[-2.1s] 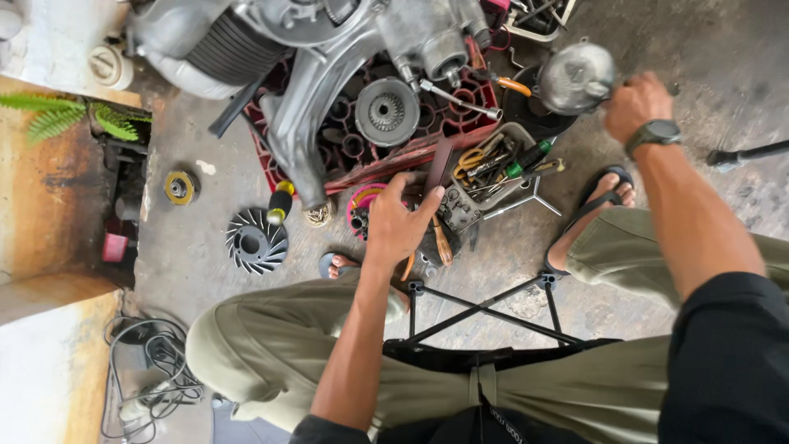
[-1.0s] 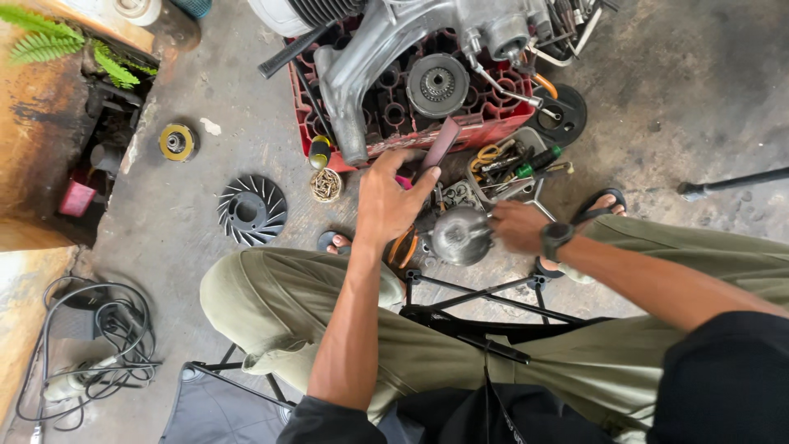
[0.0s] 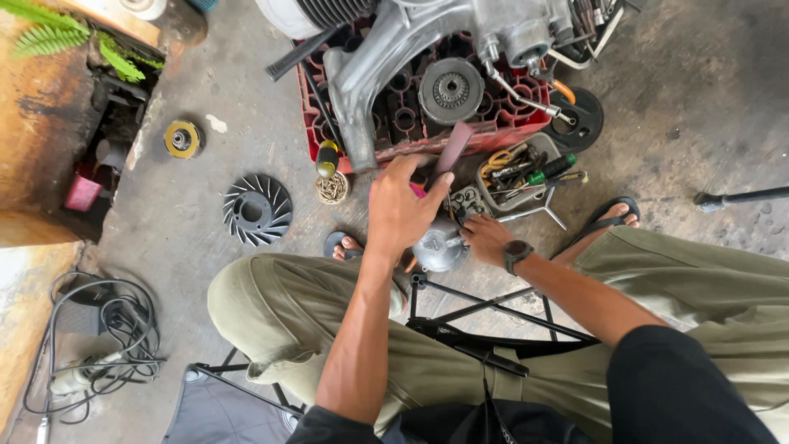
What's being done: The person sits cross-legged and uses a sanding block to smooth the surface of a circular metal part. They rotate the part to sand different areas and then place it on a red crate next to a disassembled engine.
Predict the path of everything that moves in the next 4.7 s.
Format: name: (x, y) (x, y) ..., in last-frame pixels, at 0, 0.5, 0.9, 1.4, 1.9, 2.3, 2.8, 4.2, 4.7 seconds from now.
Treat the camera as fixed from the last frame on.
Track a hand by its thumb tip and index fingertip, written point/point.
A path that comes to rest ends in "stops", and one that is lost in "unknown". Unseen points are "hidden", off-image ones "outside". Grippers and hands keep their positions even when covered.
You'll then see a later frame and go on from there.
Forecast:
silver domed engine cover: (440, 244) (458, 206) (426, 93) (444, 102) (447, 108) (451, 104) (454, 109) (322, 88) (321, 89)
maroon sandpaper piece: (451, 150) (236, 126) (240, 121) (275, 111) (285, 113) (354, 109) (363, 111) (227, 119) (235, 117)
left hand: (449, 183)/(434, 170) (256, 161)/(255, 157) (265, 155)/(265, 153) (304, 148)/(296, 146) (309, 148)/(306, 145) (372, 147)/(366, 142) (380, 141)/(375, 136) (246, 142)/(248, 137) (254, 142)/(256, 139)
right hand: (462, 245)/(462, 236) (521, 202)/(512, 193) (477, 125)/(484, 111) (494, 126)/(498, 114) (496, 124)/(499, 107) (495, 125)/(504, 104) (500, 120)/(501, 106) (382, 111)/(387, 92) (384, 110)/(394, 87)

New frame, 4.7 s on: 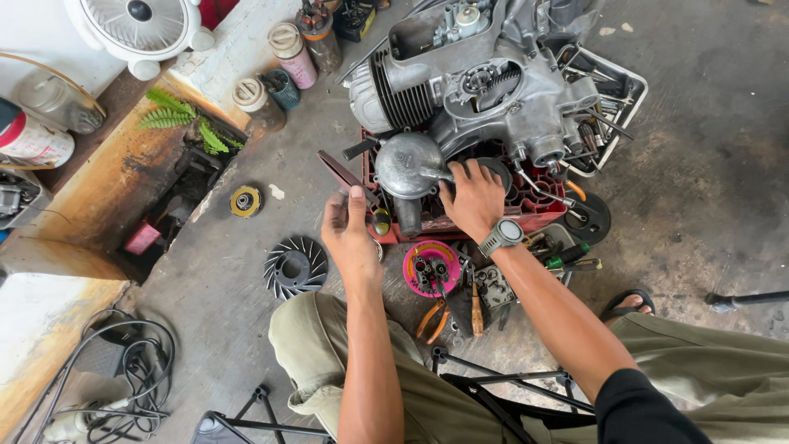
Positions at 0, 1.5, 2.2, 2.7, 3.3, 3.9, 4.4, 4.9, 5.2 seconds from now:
maroon sandpaper piece: (346, 178) (496, 243) (502, 255) (488, 219) (587, 261) (657, 276) (676, 273) (730, 278) (733, 285)
dark round metal plate with holes: (582, 218) (613, 167) (606, 230) (545, 250) (545, 258) (567, 274) (554, 268) (559, 275) (559, 274)
left hand: (358, 195)/(354, 195) (508, 269)/(493, 249) (508, 281)/(504, 262) (495, 246)/(497, 224) (587, 292)/(580, 257) (517, 260)/(504, 224) (512, 258)/(529, 245) (529, 269)/(548, 259) (525, 265)/(547, 263)
right hand: (442, 188)/(452, 172) (647, 184)/(653, 189) (656, 215)/(645, 210) (618, 250)/(606, 236) (624, 253)/(602, 258) (657, 263)/(638, 282) (703, 266)/(670, 276) (757, 275)/(735, 261) (750, 278)/(729, 261)

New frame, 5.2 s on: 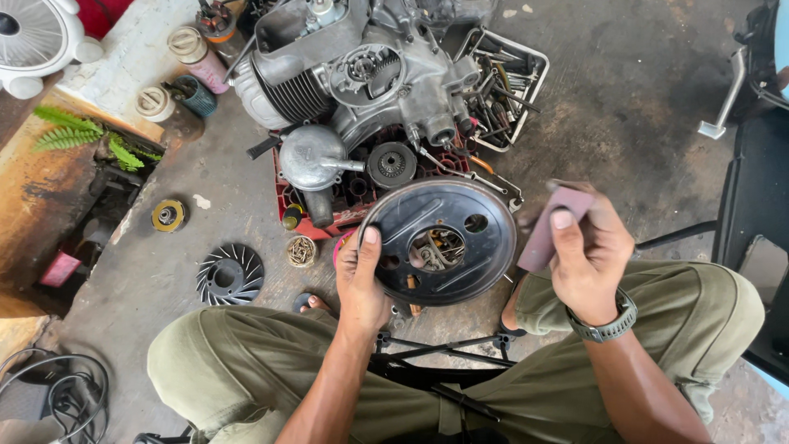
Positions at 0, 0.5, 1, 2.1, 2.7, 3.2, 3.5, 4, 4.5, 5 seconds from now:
maroon sandpaper piece: (552, 228) (517, 232) (524, 245) hidden (408, 348) (418, 361) (420, 334) (494, 288) (583, 232) (560, 237)
dark round metal plate with holes: (439, 243) (427, 232) (444, 229) (449, 252) (440, 243) (434, 242) (438, 245) (439, 244) (428, 252) (427, 254)
left hand: (379, 236)/(402, 232) (369, 228)/(389, 224) (382, 231)/(380, 221) (352, 251)/(411, 234) (349, 252)/(402, 234) (347, 252)/(407, 230) (351, 250)/(423, 238) (357, 248)/(421, 232) (338, 254)/(387, 219) (331, 261)/(386, 212)
right hand: (561, 220)/(550, 208) (520, 219)/(517, 215) (525, 237)/(519, 231) (406, 356)/(398, 350) (405, 341)/(400, 340) (416, 361)/(405, 350) (423, 342)/(432, 331) (432, 328)/(443, 319) (570, 239)/(582, 229) (555, 245)/(549, 232)

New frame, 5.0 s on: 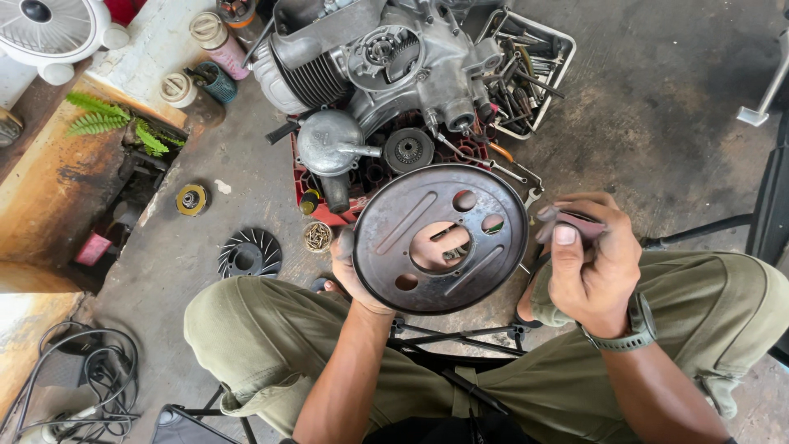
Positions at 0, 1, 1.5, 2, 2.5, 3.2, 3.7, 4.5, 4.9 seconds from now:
maroon sandpaper piece: (579, 226) (548, 229) (542, 226) (496, 292) (502, 324) (459, 284) (472, 248) (449, 257) (486, 261)
dark round metal plate with holes: (441, 241) (444, 239) (431, 229) (429, 228) (425, 220) (418, 225) (423, 212) (417, 204) (416, 200)
left hand: (346, 246)/(402, 198) (354, 242)/(412, 202) (345, 241)/(402, 191) (336, 246)/(377, 206) (339, 239)/(390, 195) (348, 272)/(400, 199) (376, 236)/(387, 193) (360, 242)/(368, 198) (350, 237)/(359, 195)
right hand: (574, 233)/(568, 220) (544, 231)/(545, 213) (535, 228)/(537, 213) (496, 296)/(473, 242) (502, 335)/(469, 315) (488, 280)/(461, 284) (487, 242)/(471, 253) (456, 329)/(459, 258) (482, 275)/(478, 269)

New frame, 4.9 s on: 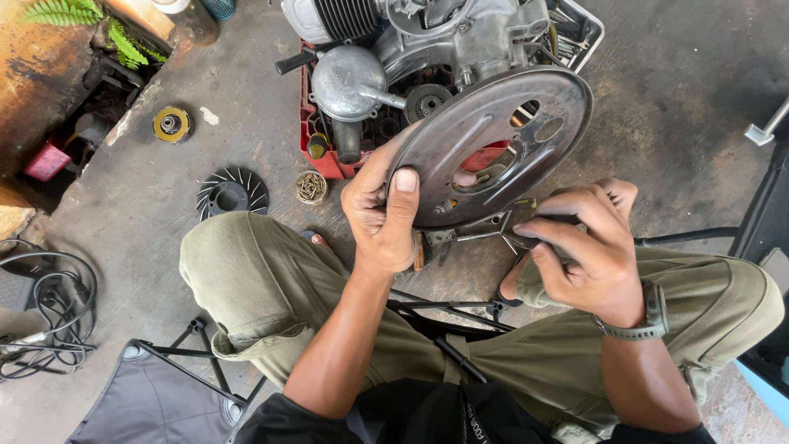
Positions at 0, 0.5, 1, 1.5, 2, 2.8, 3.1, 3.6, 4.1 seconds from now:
maroon sandpaper piece: (538, 229) (482, 226) (487, 222) (506, 210) (524, 205) (515, 205) (491, 220) (514, 213) (509, 213)
dark round metal plate with holes: (488, 150) (499, 154) (496, 154) (490, 153) (488, 150) (466, 137) (473, 138) (483, 145) (490, 144)
left hand: (410, 180)/(418, 136) (427, 191)/(440, 146) (422, 194)/(432, 154) (410, 197)/(420, 152) (404, 191)/(414, 147) (378, 167)/(384, 120) (386, 160)/(391, 123) (390, 171)/(395, 126) (397, 172)/(408, 129)
right hand: (533, 243)/(525, 237) (505, 236)/(484, 240) (511, 237)/(489, 234) (536, 222)/(504, 220) (511, 231)/(526, 212) (539, 218)/(505, 206) (515, 227)/(481, 225) (541, 229)/(501, 226) (526, 230)/(502, 226)

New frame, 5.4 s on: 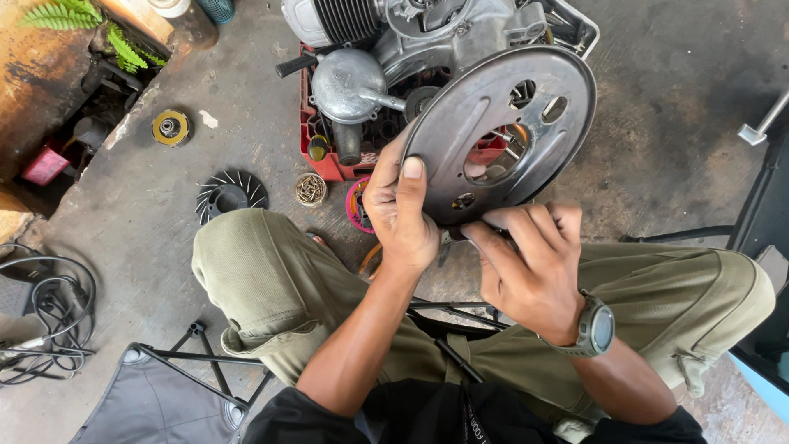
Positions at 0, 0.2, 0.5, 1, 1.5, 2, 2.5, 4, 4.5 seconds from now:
maroon sandpaper piece: (464, 231) (511, 220) (565, 185) (552, 171) (558, 163) (514, 201) (513, 203) (501, 208) (506, 206)
dark round metal plate with holes: (497, 141) (499, 142) (487, 140) (471, 138) (478, 139) (473, 133) (479, 137) stops
left hand: (410, 168)/(417, 131) (413, 167)/(418, 128) (407, 168)/(412, 127) (392, 154)/(397, 117) (402, 150)/(407, 116) (397, 149)/(399, 114) (397, 159)/(402, 123) (387, 164)/(392, 129) (387, 163)/(392, 129)
right hand: (482, 238)/(469, 238) (524, 232)/(498, 229) (539, 217)/(524, 211) (546, 207)/(520, 205) (553, 200)/(530, 197) (518, 227)/(497, 226) (506, 229)/(484, 233) (501, 233)/(480, 237) (504, 228)/(484, 230)

